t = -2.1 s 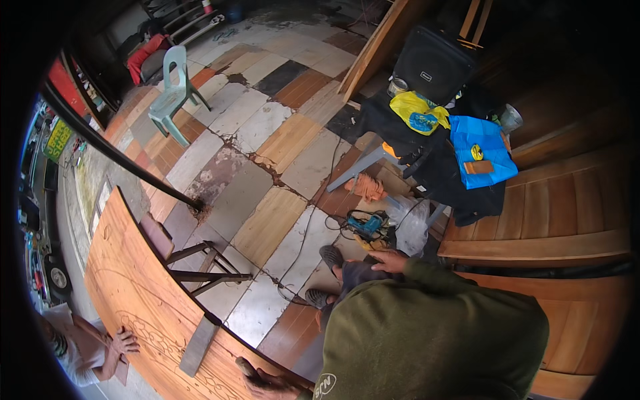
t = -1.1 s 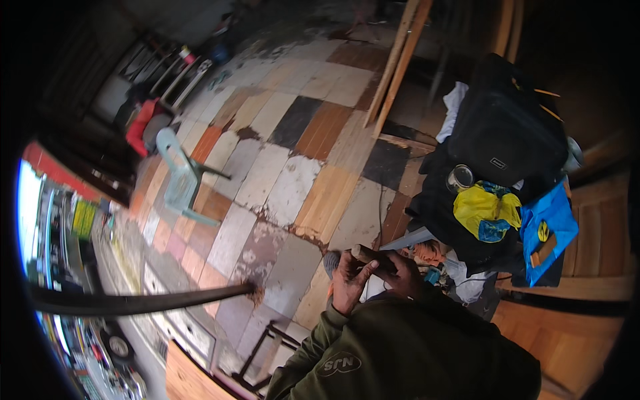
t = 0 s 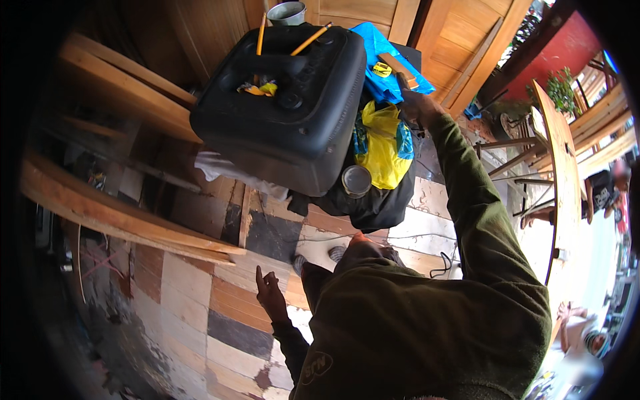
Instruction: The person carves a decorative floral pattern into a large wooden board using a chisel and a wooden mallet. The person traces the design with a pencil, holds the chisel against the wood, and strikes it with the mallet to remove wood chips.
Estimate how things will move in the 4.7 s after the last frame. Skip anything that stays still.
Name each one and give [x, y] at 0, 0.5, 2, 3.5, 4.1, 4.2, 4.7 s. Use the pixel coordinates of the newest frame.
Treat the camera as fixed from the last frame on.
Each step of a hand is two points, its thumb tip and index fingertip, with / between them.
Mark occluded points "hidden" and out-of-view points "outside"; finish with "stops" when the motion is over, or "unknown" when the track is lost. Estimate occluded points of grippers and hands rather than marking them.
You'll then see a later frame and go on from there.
wood-handled chisel: [404, 85] [445, 215] [342, 326] [337, 329] stops
left hand: [271, 275]/[260, 267] [224, 235]/[232, 238] [254, 116]/[239, 99] [239, 115]/[225, 104] [233, 119]/[228, 107] [236, 126]/[231, 113] [257, 141]/[255, 123]
right hand: [405, 89]/[406, 95] [435, 215]/[433, 227] [328, 326]/[334, 334] [322, 331]/[328, 338] stops

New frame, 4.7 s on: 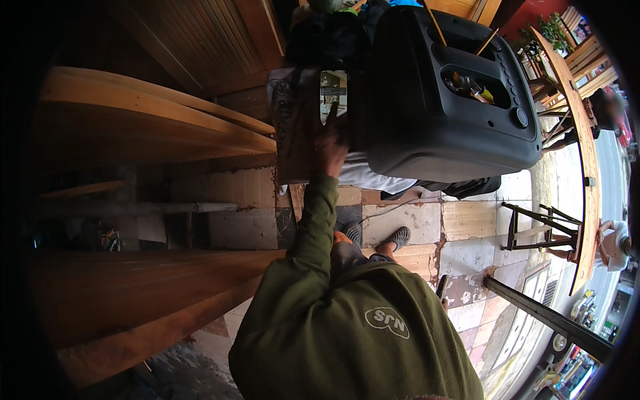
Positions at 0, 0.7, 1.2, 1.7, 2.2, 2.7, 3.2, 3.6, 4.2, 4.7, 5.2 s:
wood-handled chisel: [442, 287] [441, 290] [440, 290] [440, 289] [438, 290] [439, 289] [440, 293] [439, 291] [436, 292] [433, 293] [437, 299]
left hand: [348, 130]/[336, 110] [307, 95]/[310, 75] [312, 124]/[307, 107] [326, 126]/[321, 110] [331, 127]/[322, 109] [329, 100]/[323, 82] [340, 107]/[322, 82] [323, 135]/[305, 117] [327, 136]/[306, 118] [317, 138]/[294, 125] [321, 191]/[302, 174]

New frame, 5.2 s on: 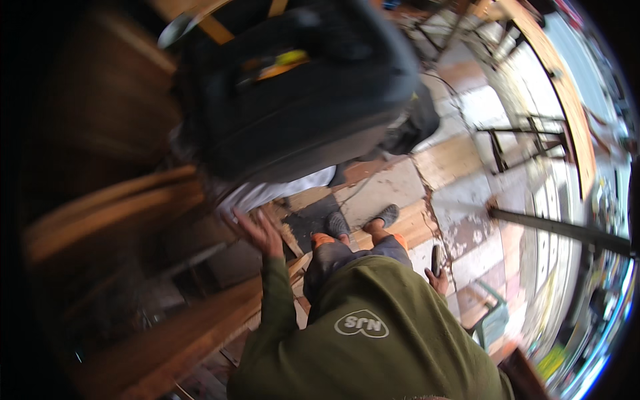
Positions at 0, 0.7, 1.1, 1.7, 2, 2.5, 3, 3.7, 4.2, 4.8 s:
wood-handled chisel: [437, 263] [468, 249] [495, 232] [538, 130] [529, 89] [526, 34] [523, 37] [527, 37] stops
dark wooden block mallet: [556, 73] [556, 73] [556, 73] [556, 73] [556, 73] [556, 73] [556, 77] [559, 87] stops
left hand: [258, 212]/[234, 205] [351, 217]/[354, 211] [435, 158]/[432, 161] [492, 93]/[492, 99] [532, 86]/[530, 86] [529, 37]/[527, 36] [526, 41]/[524, 36] [532, 44]/[531, 41] [527, 38]/[535, 39] [528, 43]/[536, 47]
right hand: [426, 269]/[434, 272] [461, 252]/[466, 258] [489, 231]/[489, 239] [533, 129]/[536, 134] [525, 92]/[527, 93] [552, 77]/[562, 80] [554, 87]/[561, 85] [555, 89]/[565, 95] [562, 82]/[574, 91] [535, 47]/[543, 50]

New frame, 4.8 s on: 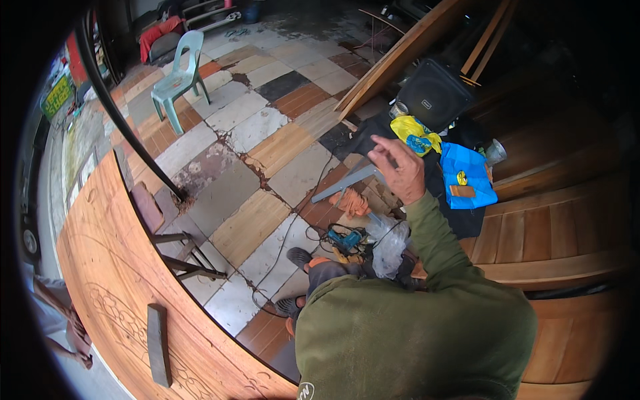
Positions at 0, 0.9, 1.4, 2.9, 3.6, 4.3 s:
wood-handled chisel: outside [242, 392] outside [260, 394] [267, 395] [266, 395]
yellow pencil: [468, 81] [476, 75] hidden outside outside outside
left hand: [257, 372]/[237, 380] [245, 385]/[231, 394] [246, 398]/outside [244, 378]/[232, 384] [246, 382]/[242, 387] [246, 381]/[242, 386]
right hand: [371, 157]/[372, 140] [469, 80]/[469, 80] unknown

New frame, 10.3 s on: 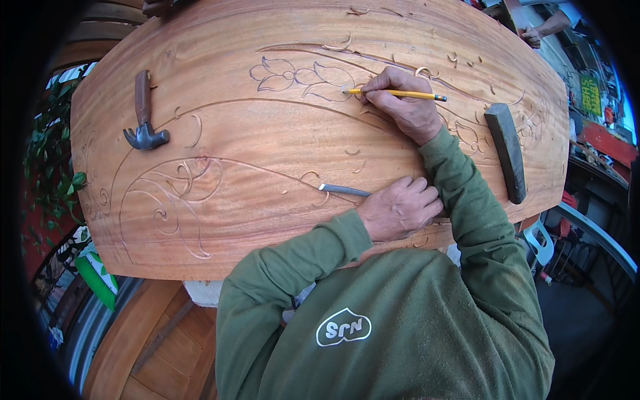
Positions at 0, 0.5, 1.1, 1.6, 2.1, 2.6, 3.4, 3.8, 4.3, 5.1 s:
wood-handled chisel: [377, 196] [377, 196] [377, 196] [377, 196] [379, 194] [389, 199] [366, 55] [294, 65] [384, 13] [372, 12]
yellow pencil: [395, 93] [395, 93] [399, 89] [406, 88] [438, 75] [462, 171] [461, 176] stops
left hand: [428, 219]/[428, 208] [427, 220]/[428, 207] [426, 220]/[428, 207] [425, 220]/[429, 207] [423, 219]/[428, 203] [430, 224]/[435, 200] [380, 1]/outside outside outside outside
right hand: [368, 94]/[365, 91] [368, 94]/[366, 91] [373, 91]/[371, 90] [380, 85]/[377, 85] [420, 70]/[413, 77] [456, 187]/[470, 177] [478, 173]/[502, 147] [366, 223]/[367, 187] [501, 169]/[523, 154] [500, 168]/[520, 167]

